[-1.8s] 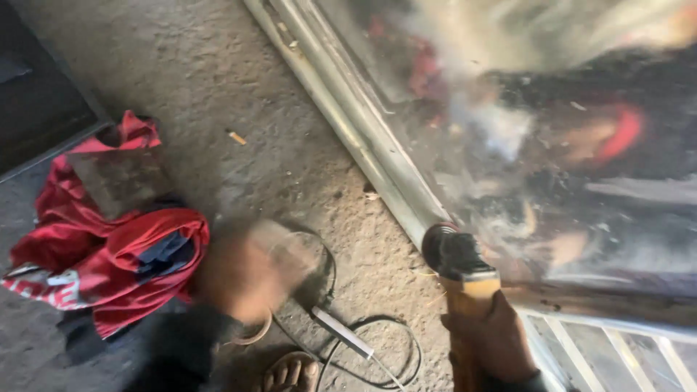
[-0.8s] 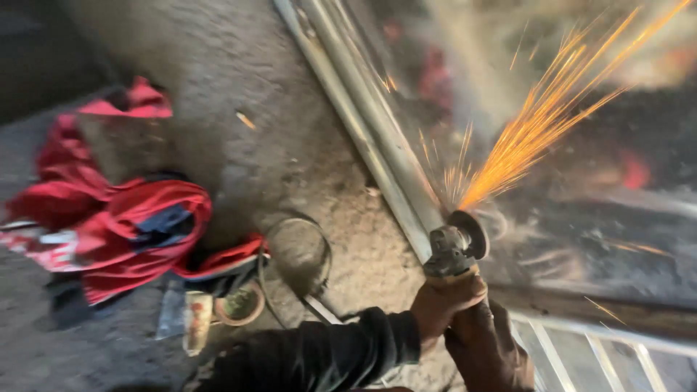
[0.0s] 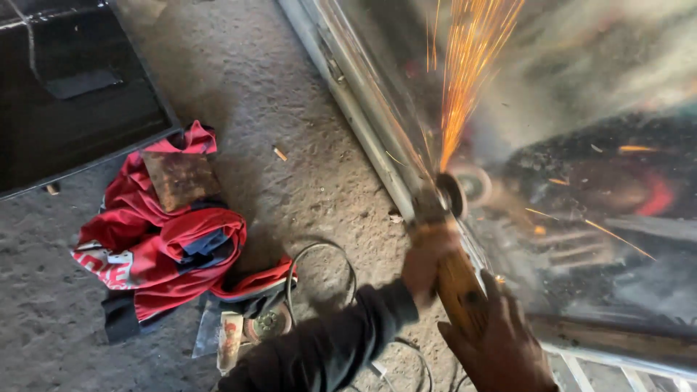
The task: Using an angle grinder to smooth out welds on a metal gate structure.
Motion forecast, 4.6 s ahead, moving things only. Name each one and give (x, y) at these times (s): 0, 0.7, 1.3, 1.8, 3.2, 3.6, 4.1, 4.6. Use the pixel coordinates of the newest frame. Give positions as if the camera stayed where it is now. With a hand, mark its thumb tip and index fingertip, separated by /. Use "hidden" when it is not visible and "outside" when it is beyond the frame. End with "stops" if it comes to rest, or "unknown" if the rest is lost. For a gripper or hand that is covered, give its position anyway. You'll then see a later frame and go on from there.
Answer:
yellow angle grinder: (444, 240) (489, 338) (458, 327) (470, 288) (470, 362) (471, 361) (473, 360) (470, 370)
left hand: (456, 236)/(450, 232) (513, 370)/(508, 368) (484, 381)/(451, 339) (510, 330)/(483, 319) outside/(466, 368) outside/(467, 370) outside/(468, 366) outside/(465, 373)
right hand: (445, 333)/(492, 274) outside (416, 383)/(435, 363) (422, 338)/(416, 324) (402, 390)/(419, 370) (412, 391)/(423, 380) (419, 388)/(421, 380) outside

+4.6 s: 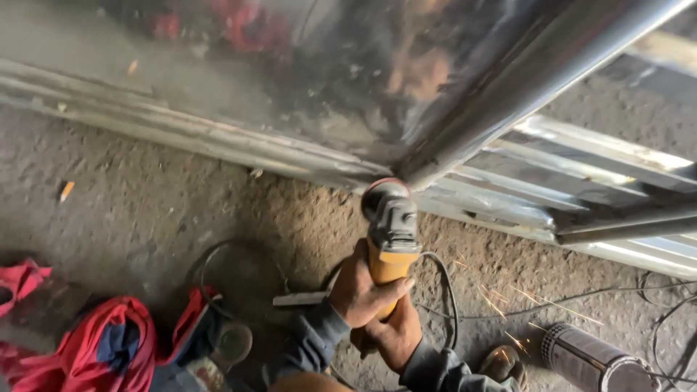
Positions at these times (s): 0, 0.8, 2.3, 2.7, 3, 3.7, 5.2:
yellow angle grinder: (392, 245) (396, 241) (380, 237) (410, 253) (449, 257) (447, 256) (462, 243)
left hand: (408, 281)/(388, 252) (405, 280)/(384, 246) (399, 276)/(378, 247) (435, 290)/(431, 261) (477, 301)/(478, 276) (478, 299)/(474, 272) (491, 289)/(490, 264)
right hand: (354, 312)/(373, 292) (349, 305)/(360, 288) (342, 308)/(362, 286) (404, 320)/(431, 285) (442, 321)/(472, 286) (444, 323)/(465, 293) (458, 309)/(472, 285)

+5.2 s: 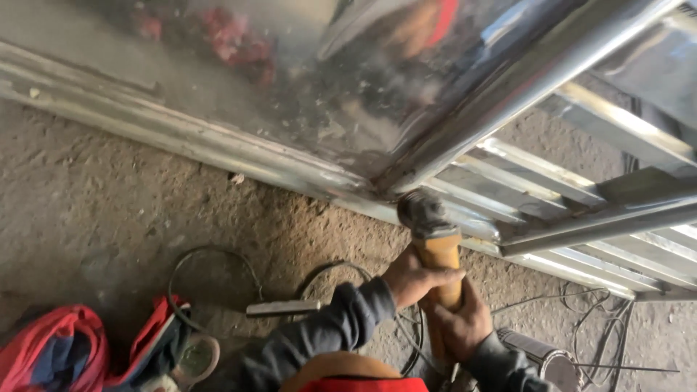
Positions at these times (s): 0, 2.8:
yellow angle grinder: (436, 242) (436, 120)
left hand: (463, 275)/(460, 257) (474, 170)/(443, 132)
right hand: (431, 301)/(441, 282) (314, 268)/(347, 226)

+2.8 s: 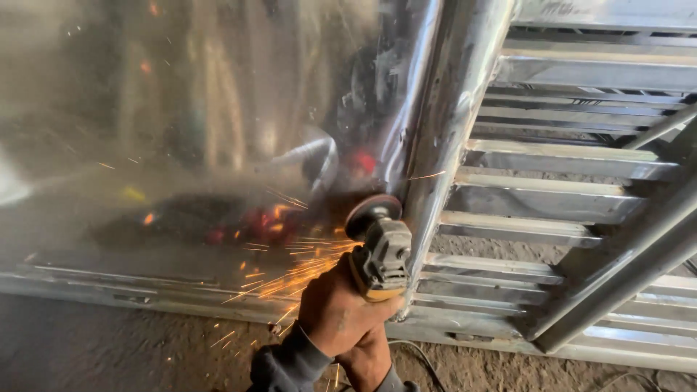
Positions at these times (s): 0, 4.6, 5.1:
yellow angle grinder: (380, 267) (430, 276) (565, 275)
right hand: outside/(346, 361) (427, 306)/(424, 263) (566, 268)/(565, 277)

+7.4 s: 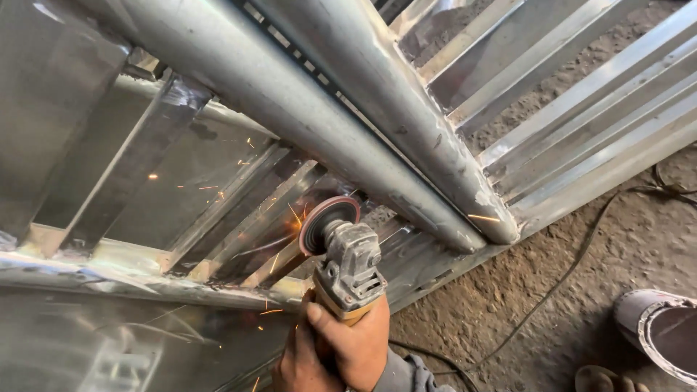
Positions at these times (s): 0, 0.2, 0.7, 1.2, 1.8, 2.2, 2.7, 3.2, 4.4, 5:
yellow angle grinder: (348, 278) (367, 272) (362, 289) (387, 273) (431, 291) (400, 279) (416, 287) (428, 295) (426, 297) (388, 309)
left hand: (328, 321)/(316, 312) (339, 321)/(322, 291) (330, 342)/(317, 301) (382, 338)/(355, 278) (421, 374)/(408, 302) (383, 355)/(379, 289) (390, 373)/(375, 300) (404, 347)/(395, 303) (408, 333)/(402, 317) (409, 349)/(406, 321)
right hand: (308, 308)/(320, 281) (329, 298)/(345, 277) (322, 315)/(334, 295) (348, 303)/(363, 277) (406, 311)/(412, 299) (378, 304)/(384, 282) (389, 309)/(403, 291) (406, 312)/(419, 291) (402, 311)/(415, 290) (373, 331)/(398, 303)

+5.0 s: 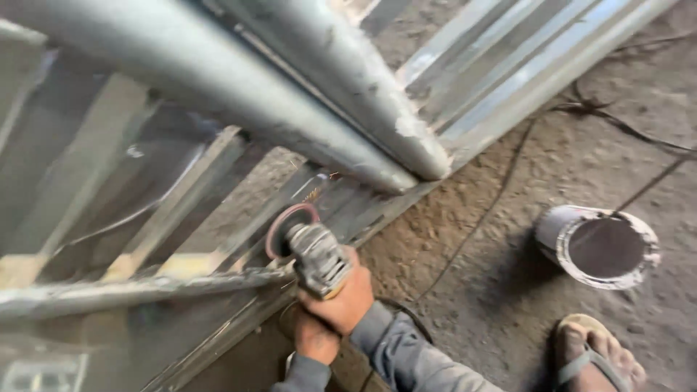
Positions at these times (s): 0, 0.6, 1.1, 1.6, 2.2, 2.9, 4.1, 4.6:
yellow angle grinder: (319, 265) (370, 239) (382, 245) (375, 242) (392, 243) (350, 259) (329, 293) (318, 299)
left hand: (346, 300)/(341, 273) (349, 295)/(337, 270) (358, 306)/(347, 266) (338, 324)/(326, 278) (384, 312)/(375, 271) (344, 335)/(327, 291) (386, 347)/(335, 324) (377, 347)/(340, 324)
right hand: (303, 292)/(330, 256) (338, 261)/(368, 239) (360, 260)/(376, 242) (343, 260)/(368, 238) (359, 257)/(381, 244) (327, 280)/(350, 260) (327, 325)/(321, 301) (322, 329)/(317, 302)

